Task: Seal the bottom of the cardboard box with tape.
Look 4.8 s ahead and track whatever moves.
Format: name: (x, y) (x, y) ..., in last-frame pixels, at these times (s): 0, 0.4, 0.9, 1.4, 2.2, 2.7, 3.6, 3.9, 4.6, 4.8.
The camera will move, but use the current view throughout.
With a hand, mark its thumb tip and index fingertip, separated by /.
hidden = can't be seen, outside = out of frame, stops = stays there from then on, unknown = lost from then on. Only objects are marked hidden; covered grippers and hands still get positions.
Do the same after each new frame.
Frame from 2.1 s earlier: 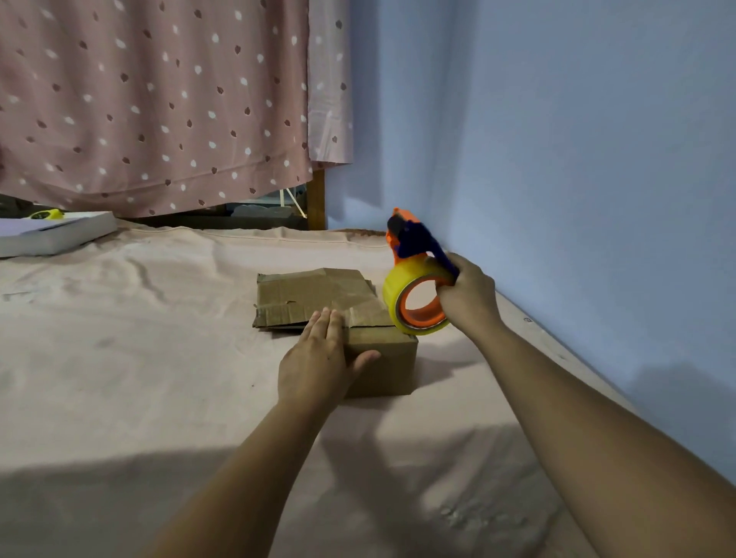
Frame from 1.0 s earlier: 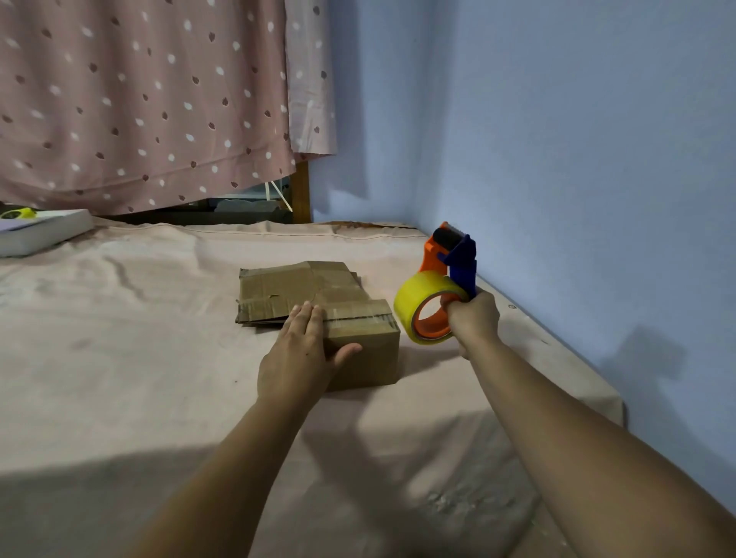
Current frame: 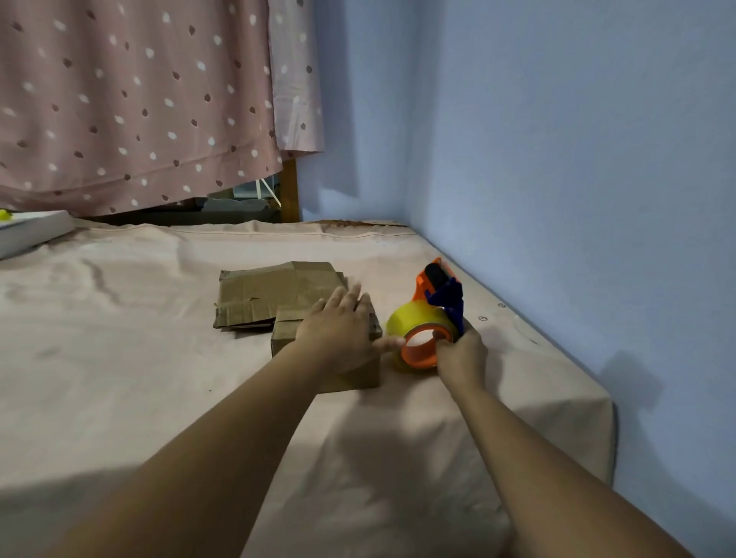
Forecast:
orange and blue tape dispenser with yellow tape roll: (427, 320) (404, 323) (376, 327) (376, 322) (382, 333) (378, 330) (369, 322) (381, 318) (406, 350) (408, 351)
small brown cardboard box: (327, 349) (295, 346) (264, 349) stops
left hand: (406, 335)/(365, 288) (362, 343)/(355, 292) (334, 347)/(324, 286) (333, 348)/(322, 285) (333, 349)/(320, 284) (332, 350)/(335, 292) (325, 351)/(331, 311) (330, 351)/(329, 323) (330, 335)/(340, 336) (333, 337)/(335, 283)
right hand: (440, 340)/(446, 311) (419, 333)/(428, 289) (383, 337)/(405, 287) (398, 339)/(398, 298) (409, 324)/(381, 286) (385, 303)/(356, 281) (371, 313)/(355, 297) (391, 298)/(373, 296) (428, 343)/(429, 343) (421, 343)/(421, 337)

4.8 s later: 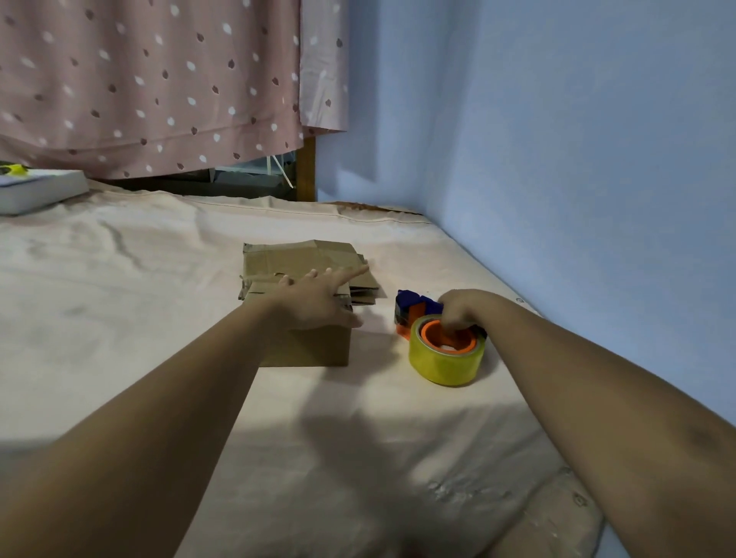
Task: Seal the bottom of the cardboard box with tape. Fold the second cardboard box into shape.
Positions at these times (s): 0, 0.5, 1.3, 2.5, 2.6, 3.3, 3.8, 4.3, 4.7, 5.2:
small brown cardboard box: (298, 324) (296, 324) (298, 325) (312, 268) (339, 241) (440, 271) stops
larger brown cardboard box: (305, 262) (305, 262) (305, 262) (305, 262) (305, 262) (305, 262) (311, 266) (298, 272) (296, 234) (282, 280)
left hand: (364, 317)/(367, 264) (346, 317)/(344, 275) (219, 261)/(229, 266) (267, 239)/(265, 228) (302, 220)/(291, 201) (416, 251)/(410, 248) (289, 272)/(253, 266) (253, 287)/(245, 290) (242, 258)/(224, 235) (201, 235)/(228, 252)
right hand: (447, 330)/(445, 325) (345, 295)/(343, 270) (346, 297)/(345, 288) (368, 256)/(373, 244) (395, 224)/(398, 216) (473, 257)/(480, 254) (375, 245)/(365, 237) (336, 278)/(362, 269) (353, 244)/(376, 248) (345, 213)/(334, 243)

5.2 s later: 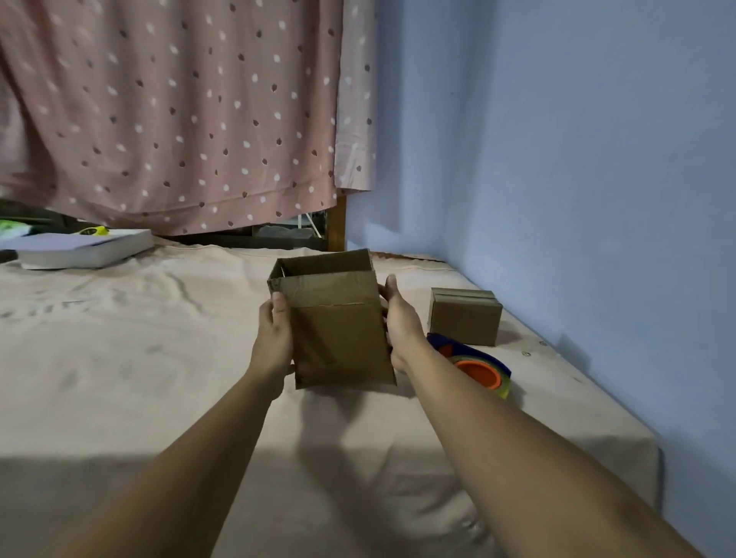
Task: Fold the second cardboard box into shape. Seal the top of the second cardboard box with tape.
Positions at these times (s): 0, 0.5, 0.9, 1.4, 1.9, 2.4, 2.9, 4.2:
orange and blue tape dispenser with yellow tape roll: (474, 367) (474, 367) (474, 367) (474, 367) (474, 367) (474, 367) (466, 374) (447, 290)
larger brown cardboard box: (333, 322) (348, 337) stops
left hand: (273, 287)/(287, 299) (290, 277)/(306, 294) (302, 288)/(311, 296) (305, 294)/(283, 271) (299, 297)/(309, 267) (372, 312)/(355, 321) (373, 308)/(357, 303) (373, 308)/(357, 311)
right hand: (384, 268)/(371, 291) (394, 295)/(381, 289) (407, 279)/(396, 296) (375, 299)/(402, 275) (371, 301)/(385, 285) (377, 300)/(378, 301) (448, 340)/(454, 301) (444, 290)/(441, 276)

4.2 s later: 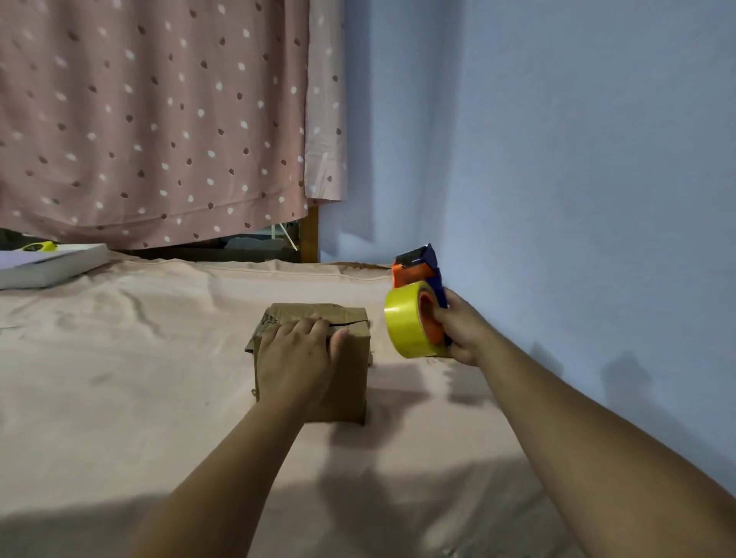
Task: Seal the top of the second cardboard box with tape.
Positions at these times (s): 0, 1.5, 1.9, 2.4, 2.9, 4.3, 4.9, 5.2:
orange and blue tape dispenser with yellow tape roll: (417, 306) (328, 278) (325, 278) (285, 287) (297, 277) (312, 279) stops
left hand: (341, 327)/(325, 329) (281, 263)/(289, 269) (272, 260)/(271, 269) (240, 304)/(252, 311) (243, 322)/(259, 339) (254, 326)/(258, 334) (300, 315)/(276, 302) (294, 314)/(279, 304)
right hand: (416, 304)/(412, 290) (356, 275)/(357, 231) (354, 279)/(354, 234) (317, 276)/(314, 236) (324, 290)/(337, 257) (344, 276)/(354, 253) (339, 280)/(365, 233) (338, 277)/(353, 244)

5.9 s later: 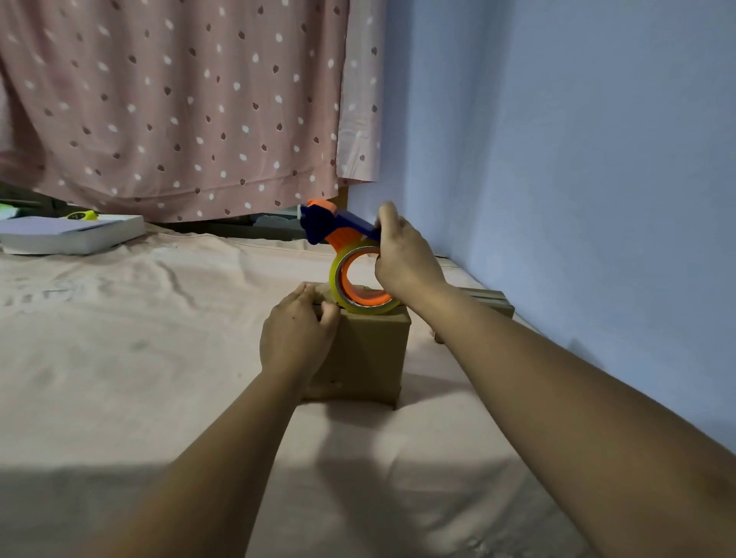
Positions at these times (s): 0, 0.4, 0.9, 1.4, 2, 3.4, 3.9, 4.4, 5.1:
orange and blue tape dispenser with yellow tape roll: (357, 260) (375, 253) (362, 242) (412, 257) (428, 254) (447, 325) (444, 328) (445, 333) (440, 337)
left hand: (325, 295)/(319, 285) (320, 295)/(321, 289) (326, 293)/(316, 282) (323, 296)/(319, 285) (324, 295)/(316, 278) (324, 297)/(318, 286) (358, 302)/(340, 289) (381, 329)/(368, 294) (410, 351)/(402, 279)
right hand: (377, 253)/(373, 212) (380, 272)/(404, 230) (378, 243)/(378, 206) (431, 251)/(427, 215) (450, 258)/(451, 230) (457, 341)/(472, 319) (450, 344)/(470, 321) (440, 351)/(467, 331) (431, 356)/(461, 331)

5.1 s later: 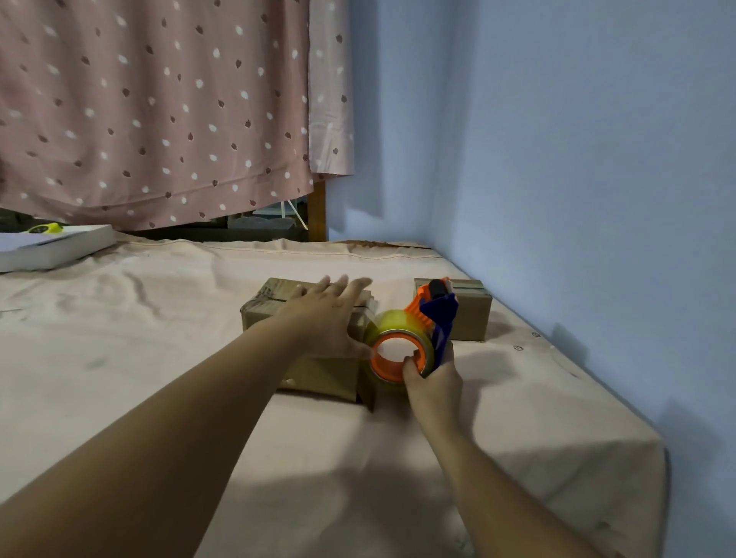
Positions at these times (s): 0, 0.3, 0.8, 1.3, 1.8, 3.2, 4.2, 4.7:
orange and blue tape dispenser with yellow tape roll: (413, 333) (410, 330) (427, 303) (437, 327) (442, 331) (445, 333) (444, 349) (437, 321)
left hand: (378, 351)/(368, 275) (371, 353)/(363, 279) (368, 348)/(365, 278) (364, 349)/(364, 280) stops
right hand: (404, 354)/(435, 325) (407, 351)/(437, 319) (447, 314)/(444, 271) (468, 329)/(432, 277) (464, 336)/(439, 281) (475, 339)/(448, 298) (462, 363)/(446, 308) (444, 293)/(417, 270)

